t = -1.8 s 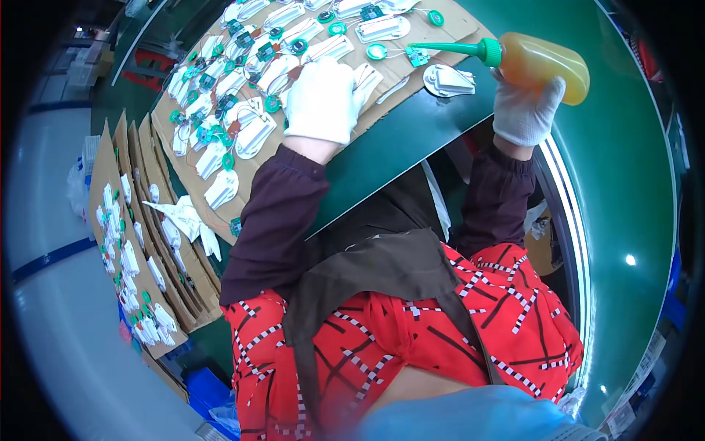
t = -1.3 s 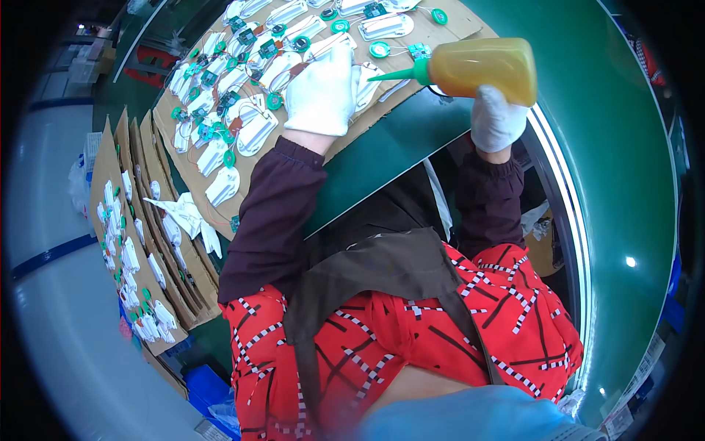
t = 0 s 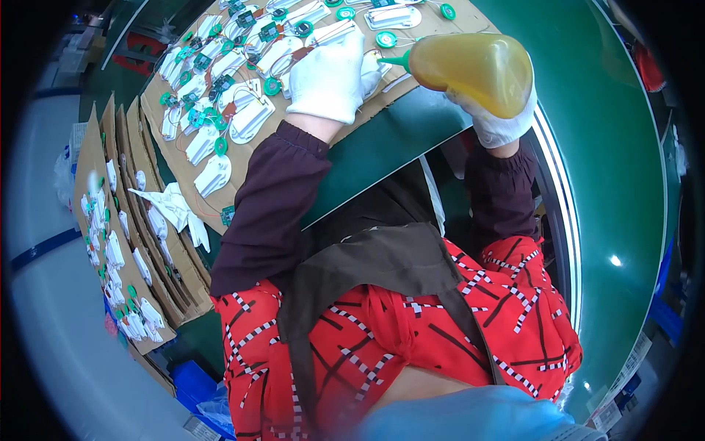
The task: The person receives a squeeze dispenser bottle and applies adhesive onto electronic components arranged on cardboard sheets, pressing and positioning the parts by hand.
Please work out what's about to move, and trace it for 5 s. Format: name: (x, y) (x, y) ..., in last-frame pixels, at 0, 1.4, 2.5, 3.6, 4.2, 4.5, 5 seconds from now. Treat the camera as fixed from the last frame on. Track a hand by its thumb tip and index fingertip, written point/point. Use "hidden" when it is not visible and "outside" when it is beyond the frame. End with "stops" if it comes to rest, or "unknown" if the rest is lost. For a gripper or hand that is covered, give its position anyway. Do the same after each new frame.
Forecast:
amber glue squeeze bottle with green nozzle: (468, 68) (518, 53) (510, 29) (427, 13) (413, 7) (414, 19) (436, 21)
left hand: (379, 64)/(354, 48) (371, 76)/(352, 67) (333, 32)/(330, 27) (335, 17)/(331, 3) (341, 29)/(322, 22) (341, 24)/(323, 16) (346, 24)/(322, 17)
right hand: (439, 98)/(478, 43) (511, 53)/(532, 39) (518, 39)/(530, 21) (405, 28)/(438, 1) (392, 25)/outside (391, 41)/outside (403, 40)/(440, 5)

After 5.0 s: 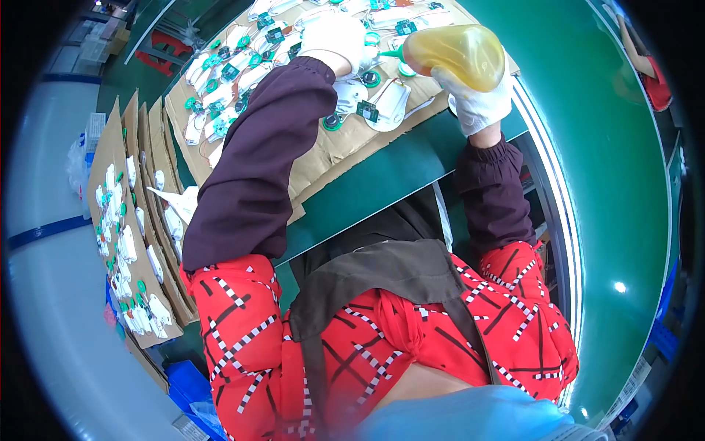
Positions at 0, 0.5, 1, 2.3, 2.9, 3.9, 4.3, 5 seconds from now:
amber glue squeeze bottle with green nozzle: (455, 55) (458, 50) (515, 8) outside outside outside outside outside
left hand: (371, 51)/(349, 41) (372, 50)/(349, 41) (370, 58)/(343, 44) (338, 21)/(326, 13) (348, 32)/(328, 15) (347, 33)/(329, 20) (345, 33)/(329, 17) (336, 34)/(325, 31)
right hand: (424, 72)/(459, 39) (435, 62)/(466, 36) (492, 5)/outside outside (358, 3)/outside (354, 7)/outside (363, 3)/outside outside

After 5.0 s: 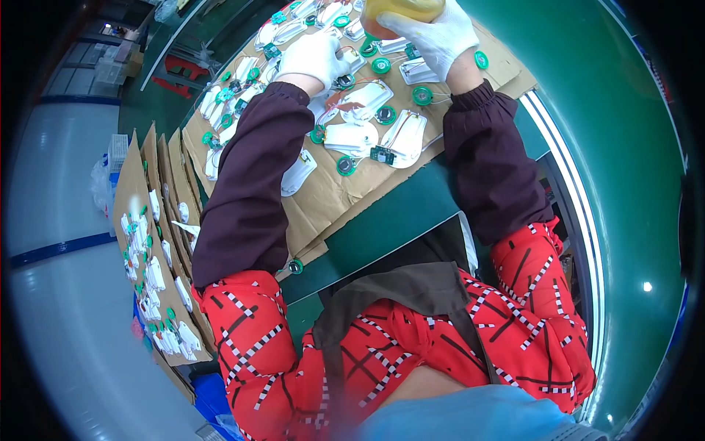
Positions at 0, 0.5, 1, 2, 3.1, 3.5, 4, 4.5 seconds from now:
amber glue squeeze bottle with green nozzle: (400, 11) (464, 3) outside outside outside outside outside outside
left hand: (346, 63)/(334, 59) (345, 63)/(329, 54) (311, 40)/(306, 34) (315, 27)/(315, 24) (320, 33)/(317, 27) (320, 35)/(315, 31) (323, 36)/(314, 31) (322, 43)/(315, 37)
right hand: (379, 18)/outside outside outside (320, 3)/outside (315, 17)/outside (312, 11)/outside (326, 12)/outside outside

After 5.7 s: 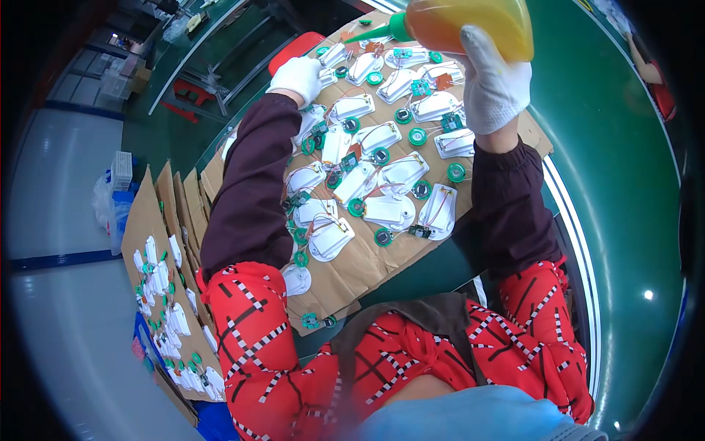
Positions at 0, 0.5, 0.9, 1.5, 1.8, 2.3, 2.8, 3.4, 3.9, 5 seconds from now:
amber glue squeeze bottle with green nozzle: (465, 23) (341, 27) (320, 39) (318, 38) (316, 40) (330, 38) (348, 29) (332, 18) (314, 7) (307, 38)
left hand: (316, 76)/(313, 72) (318, 65)/(312, 57) (328, 71)/(316, 63) (326, 78)/(319, 63) (323, 78)/(321, 61) (319, 79)/(316, 69) (318, 86)/(315, 75) (275, 63)/(277, 56) (300, 78)/(286, 77) (276, 93)/(280, 86)
right hand: (451, 30)/(472, 5) (324, 44)/(332, 14) (299, 64)/(305, 34) (300, 62)/(311, 28) (302, 65)/(311, 32) (311, 65)/(314, 33) (331, 47)/(348, 26) outside outside (294, 38)/(299, 16)

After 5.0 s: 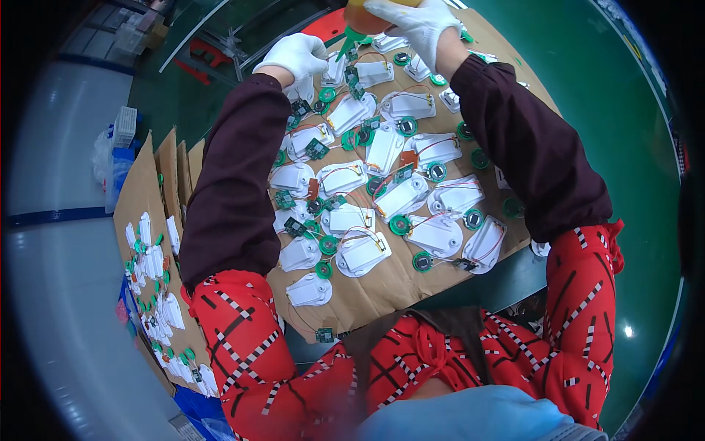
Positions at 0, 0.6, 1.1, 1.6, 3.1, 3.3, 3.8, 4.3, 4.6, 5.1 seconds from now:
amber glue squeeze bottle with green nozzle: (377, 12) outside outside (391, 5) (358, 11) (362, 10) (330, 25) (357, 20) (358, 20) (342, 24)
left hand: (318, 68)/(322, 61) (313, 78)/(327, 58) (335, 74)/(314, 68) (332, 66)/(324, 60) (345, 65)/(332, 43) (346, 65)/(331, 40) (343, 64)/(336, 47) (341, 69)/(330, 45) (342, 67)/(331, 42) (339, 62)/(331, 48)
right hand: (364, 8)/outside outside outside (378, 2)/outside (331, 32)/outside (333, 32)/outside (317, 59)/(327, 12) (331, 44)/outside (333, 41)/outside (318, 52)/(332, 7)

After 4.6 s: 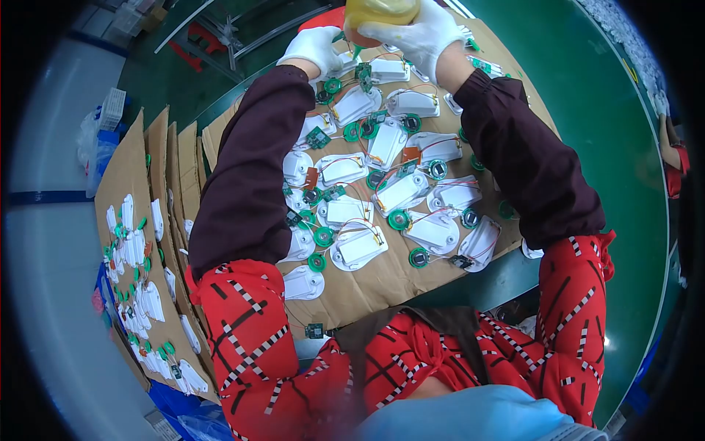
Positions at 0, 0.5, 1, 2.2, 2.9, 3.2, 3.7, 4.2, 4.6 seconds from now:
amber glue squeeze bottle with green nozzle: (380, 14) (364, 16) (353, 20) (388, 12) (383, 13) (400, 10) (482, 6) (496, 13) (484, 16)
left hand: (349, 60)/(341, 35) (345, 55)/(339, 41) (343, 60)/(342, 42) (351, 61)/(339, 36) (343, 60)/(335, 31) (341, 59)/(338, 33) (321, 52)/(328, 32) (406, 41)/(395, 35) (391, 43)/(385, 36)
right hand: (354, 30)/outside (337, 40)/outside (337, 47)/(350, 3) (361, 27)/outside (361, 27)/outside (390, 8)/outside outside outside (491, 3)/outside

